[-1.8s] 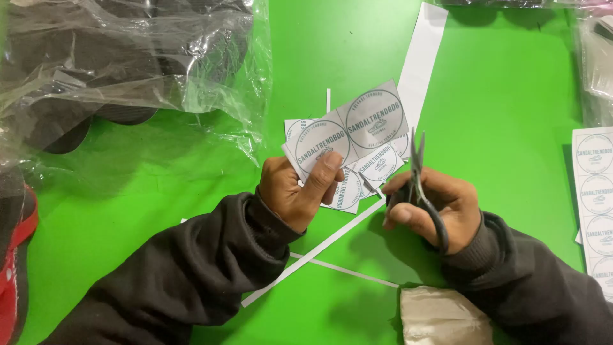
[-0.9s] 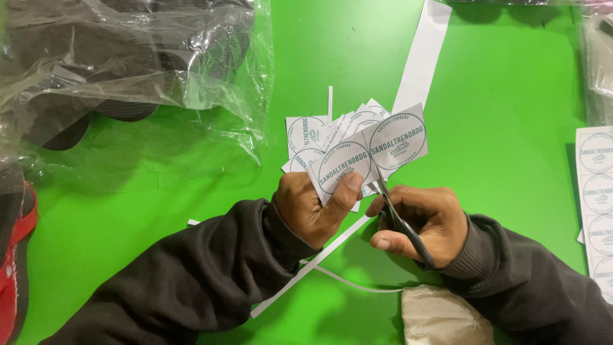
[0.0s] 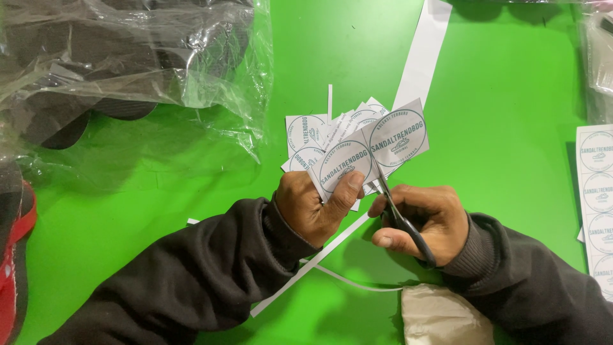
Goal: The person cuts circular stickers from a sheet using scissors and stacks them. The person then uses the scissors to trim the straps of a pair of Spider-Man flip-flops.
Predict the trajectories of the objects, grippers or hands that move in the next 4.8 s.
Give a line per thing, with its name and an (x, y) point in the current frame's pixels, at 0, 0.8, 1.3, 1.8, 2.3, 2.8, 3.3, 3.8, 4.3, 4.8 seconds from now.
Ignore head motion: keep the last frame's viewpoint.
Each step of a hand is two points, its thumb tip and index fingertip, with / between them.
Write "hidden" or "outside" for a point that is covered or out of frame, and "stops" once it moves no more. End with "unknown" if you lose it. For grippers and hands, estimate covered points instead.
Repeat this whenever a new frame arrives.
sticker sheet piece with round logos: (368, 151) (367, 151) (368, 151) (364, 151) (366, 155) (367, 155) (372, 162) (371, 161) (369, 162) (369, 167)
left hand: (362, 172)/(360, 190) (362, 168)/(363, 189) (359, 170)/(362, 191) (352, 159)/(350, 181) (354, 164)/(358, 181) (355, 163)/(359, 178) (360, 168)/(357, 191) (361, 164)/(353, 189) (351, 166)/(344, 186) (353, 172)/(345, 193)

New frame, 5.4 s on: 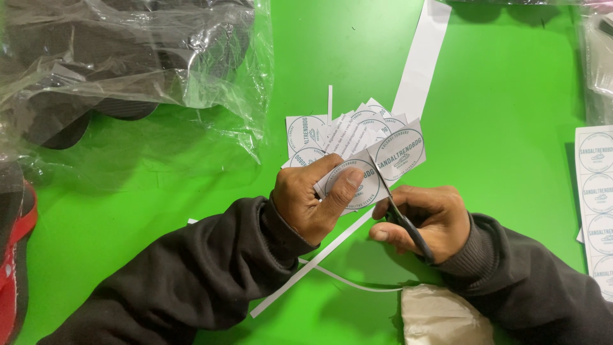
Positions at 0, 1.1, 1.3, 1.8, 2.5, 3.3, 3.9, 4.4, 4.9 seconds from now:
black-handled scissors: (393, 204) (395, 205) (394, 205) (396, 206) (396, 206) (426, 186) (417, 194) (427, 188) (394, 207)
sticker sheet piece with round logos: (369, 168) (369, 174) (364, 179) (358, 185) (358, 187) (373, 203) (362, 188) (365, 191) (333, 163)
left hand: (354, 171)/(346, 195) (353, 171)/(344, 198) (353, 171)/(344, 198) (354, 173)/(346, 198) (354, 173)/(347, 196) (378, 200)/(365, 204) (366, 189)/(350, 188) (381, 197)/(360, 204) (348, 167)/(343, 188)
right hand: (372, 229)/(379, 215) (371, 232)/(377, 216) (372, 231)/(376, 215) (372, 232)/(378, 217) (373, 228)/(378, 215) (399, 202)/(401, 197) (388, 210)/(392, 199) (396, 203)/(398, 196) (374, 239)/(376, 214)

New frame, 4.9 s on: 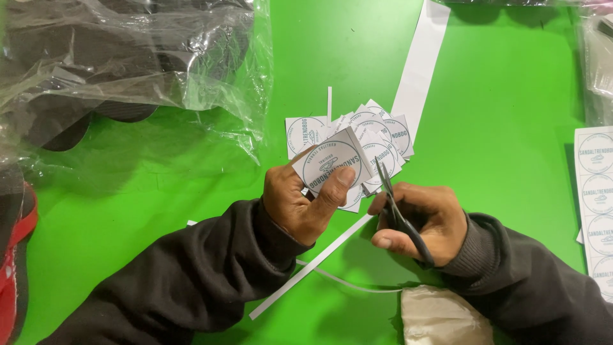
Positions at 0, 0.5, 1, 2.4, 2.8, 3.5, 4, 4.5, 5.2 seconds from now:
sticker sheet piece with round logos: (332, 164) (340, 170) (342, 171) (342, 172) (342, 172) (342, 172) (344, 173) (350, 179) (350, 179)
left hand: (348, 168)/(343, 189) (354, 172)/(351, 185) (357, 174)/(354, 185) (357, 174)/(353, 189) (358, 172)/(352, 189) (361, 169)/(353, 187) (349, 170)/(345, 196) stops

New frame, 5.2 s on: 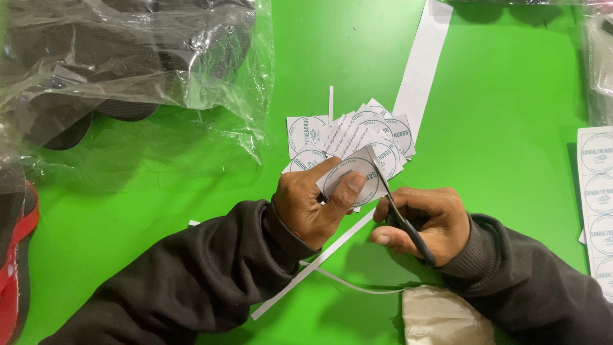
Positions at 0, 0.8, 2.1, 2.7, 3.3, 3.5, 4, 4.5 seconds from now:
black-handled scissors: (395, 207) (393, 207) (395, 209) (396, 211) (397, 211) (397, 211) (475, 186) (519, 188)
sticker sheet piece with round logos: (351, 179) (351, 183) (356, 189) (359, 195) (360, 195) (360, 194) (348, 164) (343, 168)
left hand: (354, 173)/(348, 197) (352, 176)/(346, 197) (354, 177)/(348, 200) (359, 175)/(352, 198) (359, 178)/(352, 199) (359, 176)/(352, 199) (348, 165)/(339, 165) (348, 179)/(342, 148)
right hand: (372, 233)/(379, 220) (369, 235)/(378, 219) (372, 230)/(379, 217) (372, 234)/(389, 222) (374, 231)/(387, 219) (374, 228)/(384, 216) (422, 184)/(431, 149) (479, 201)/(493, 146)

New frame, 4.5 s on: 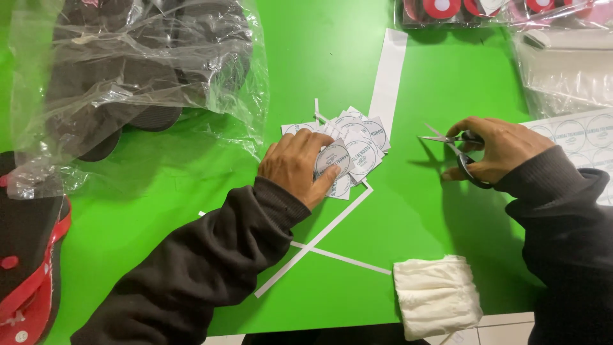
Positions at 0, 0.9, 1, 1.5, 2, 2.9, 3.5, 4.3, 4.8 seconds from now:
black-handled scissors: (460, 149) (438, 158) (428, 150) stops
pile of cut stickers: (348, 147) (348, 147) (348, 147) (348, 147) (343, 156) (340, 152) (343, 156) (347, 167) (351, 170)
short thin white paper strip: (316, 108) (316, 108) (316, 108) (316, 108) (316, 108) (316, 108) (316, 108) (316, 108) (325, 132)
left hand: (336, 168)/(329, 143) (315, 196)/(294, 129) (316, 196)/(294, 129) (320, 188)/(311, 143) (323, 186)/(318, 141) (321, 187)/(308, 143) (324, 190)/(308, 135) (322, 195)/(315, 138) (325, 192)/(318, 143)
right hand: (449, 182)/(454, 137) (448, 181)/(451, 137) (446, 179)/(453, 134) (349, 157)/(348, 126) (345, 152)/(345, 126) (352, 151)/(356, 151) (347, 178)/(340, 104) (339, 183)/(329, 141) (337, 135)/(331, 132)

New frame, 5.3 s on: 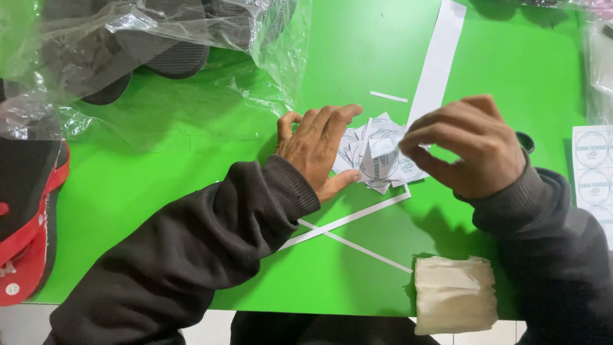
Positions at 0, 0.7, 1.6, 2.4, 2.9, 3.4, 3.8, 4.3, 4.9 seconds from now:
pile of cut stickers: (378, 153) (380, 163) (388, 136) (450, 95) (374, 140) (369, 132) (359, 128) (365, 139) (370, 132)
left hand: (359, 176)/(356, 114) (348, 177)/(368, 127) (369, 149)/(368, 102) (392, 226)/(393, 183) (360, 157)/(364, 102) (353, 148)/(359, 103) (346, 134)/(355, 90) (355, 139)/(357, 89) (353, 145)/(365, 102)
right hand: (408, 148)/(409, 147) (394, 186)/(378, 125) (390, 144)/(402, 131) (432, 118)/(466, 89) (389, 154)/(391, 104) (384, 147)/(401, 84) (374, 141)/(393, 78) (370, 142)/(381, 101) (378, 133)/(386, 95)

